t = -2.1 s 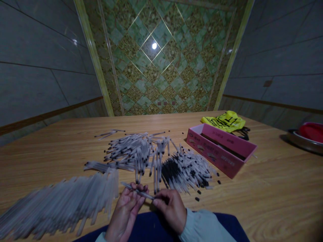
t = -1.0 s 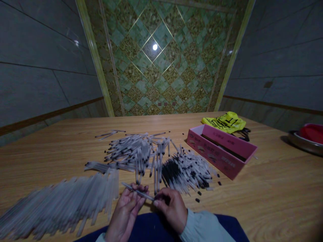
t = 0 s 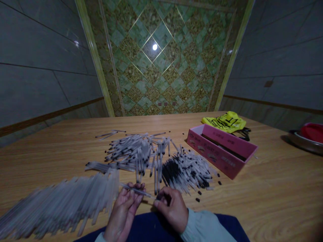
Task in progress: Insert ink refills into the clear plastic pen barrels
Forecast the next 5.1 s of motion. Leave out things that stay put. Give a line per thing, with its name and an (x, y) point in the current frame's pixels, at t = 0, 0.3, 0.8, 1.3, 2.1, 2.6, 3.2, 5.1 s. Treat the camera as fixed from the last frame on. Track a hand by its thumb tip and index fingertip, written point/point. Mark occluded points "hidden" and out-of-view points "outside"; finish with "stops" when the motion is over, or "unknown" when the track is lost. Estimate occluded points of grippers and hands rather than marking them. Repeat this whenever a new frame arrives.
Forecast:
clear plastic pen barrel: (135, 190) (131, 188) (123, 189) (99, 182) hidden hidden hidden hidden
clear plastic pen barrel: (155, 180) (155, 180) (155, 180) (155, 180) (155, 180) (155, 180) (155, 174) (146, 200)
black ink refill: hidden hidden (147, 223) (174, 185) (177, 171) hidden hidden hidden
left hand: (137, 191)/(132, 186) (131, 190)/(127, 185) (123, 186)/(122, 179) (102, 185)/(98, 181) (122, 188)/(124, 185) (133, 191)/(137, 191) (104, 199)/(115, 192) unknown
right hand: (156, 204)/(158, 202) (162, 192)/(161, 197) (160, 241)/(161, 241) (176, 183)/(177, 189) (182, 170)/(185, 174) (175, 168)/(174, 167) (154, 192)/(154, 190) (156, 197)/(157, 205)

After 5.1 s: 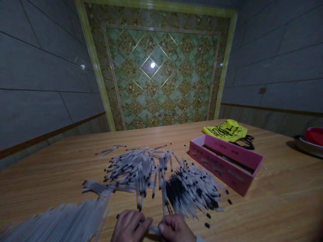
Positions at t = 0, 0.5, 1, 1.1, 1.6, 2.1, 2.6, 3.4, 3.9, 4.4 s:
clear plastic pen barrel: (149, 229) (150, 232) (126, 214) (129, 214) (142, 218) stops
right hand: (160, 224)/(162, 235) (163, 229)/(173, 236) (191, 182)/(190, 178) (192, 181)/(192, 176) (162, 216)/(161, 232) (159, 223)/(162, 234) (158, 224)/(161, 236) (158, 229)/(161, 228) (158, 228)/(162, 233) (158, 228)/(161, 228)

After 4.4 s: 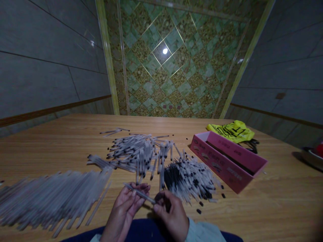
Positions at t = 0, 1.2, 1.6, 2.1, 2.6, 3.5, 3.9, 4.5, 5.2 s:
clear plastic pen barrel: (140, 194) (101, 181) (107, 180) hidden hidden hidden hidden hidden hidden
clear plastic pen barrel: (140, 171) (140, 171) (140, 171) (140, 171) (140, 175) (145, 197) (146, 193) (146, 208) (144, 209)
black ink refill: hidden (151, 204) (179, 182) hidden hidden hidden hidden hidden hidden
left hand: (139, 192)/(137, 187) (104, 183)/(105, 175) (102, 196)/(109, 183) (134, 194)/(138, 192) (140, 198)/(143, 185) (130, 192)/(129, 202) (132, 189)/(134, 182) (144, 205)/(147, 208) (143, 202)/(140, 215)
right hand: (154, 206)/(156, 206) (165, 221)/(165, 223) (184, 188)/(184, 191) (184, 176)/(186, 179) (185, 174)/(182, 169) (164, 190)/(163, 187) (161, 197)/(158, 208) (158, 203)/(162, 220) (170, 203)/(162, 200)

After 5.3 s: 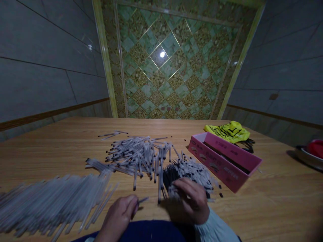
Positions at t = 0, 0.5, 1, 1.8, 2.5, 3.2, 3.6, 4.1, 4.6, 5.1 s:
clear plastic pen barrel: (136, 203) (134, 197) (139, 195) (138, 195) (139, 195) (140, 196) (135, 193) (132, 197) (105, 186) hidden
black ink refill: hidden hidden hidden hidden hidden hidden hidden (143, 221) (172, 186) (174, 182)
left hand: (139, 198)/(136, 214) (136, 192)/(138, 188) (140, 195)/(139, 190) (140, 193)/(137, 189) (140, 194)/(138, 190) (140, 193)/(137, 189) (137, 192)/(133, 188) (131, 187)/(130, 181) (107, 191)/(104, 190) (129, 192)/(131, 181)
right hand: (178, 191)/(172, 186) (190, 173)/(189, 167) (154, 200)/(152, 217) (151, 205)/(154, 212) (150, 210)/(155, 209) (151, 210)/(156, 212) (152, 209)/(155, 211) (150, 239)/(153, 240) (176, 192)/(175, 197) (179, 183)/(182, 190)

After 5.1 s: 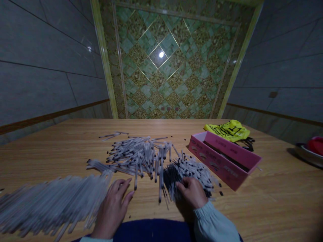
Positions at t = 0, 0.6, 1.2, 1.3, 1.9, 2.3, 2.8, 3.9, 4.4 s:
clear plastic pen barrel: (136, 176) (133, 179) (151, 192) (149, 193) (149, 201) (148, 201) (148, 202) (149, 207) (148, 211)
left hand: (130, 191)/(132, 181) (134, 192)/(132, 194) (137, 194)/(140, 192) (137, 195)/(141, 191) (144, 204)/(150, 202) (145, 205)/(150, 201) (145, 206)/(149, 202) (146, 210)/(152, 207) (149, 210)/(151, 219)
right hand: (179, 182)/(183, 190) (185, 175)/(184, 168) (168, 185)/(167, 188) (166, 187)/(167, 192) (159, 199)/(161, 205) (159, 199)/(160, 204) (160, 198)/(158, 201) (158, 203)/(164, 218) (160, 210)/(157, 207)

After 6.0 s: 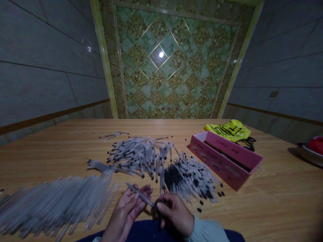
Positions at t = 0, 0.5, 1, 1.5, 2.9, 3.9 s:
clear plastic pen barrel: (140, 195) (142, 196) (141, 195) (142, 196) (138, 193) (108, 185)
black ink refill: hidden hidden hidden hidden (154, 200) (164, 194)
left hand: (141, 194)/(139, 188) (142, 195)/(138, 190) (142, 196)/(137, 190) (142, 196)/(138, 191) (140, 194)/(133, 188) (112, 191)/(110, 186)
right hand: (158, 201)/(157, 207) (155, 203)/(157, 214) (157, 200)/(157, 208) (156, 204)/(157, 214) (163, 204)/(161, 211) (165, 193)/(165, 201)

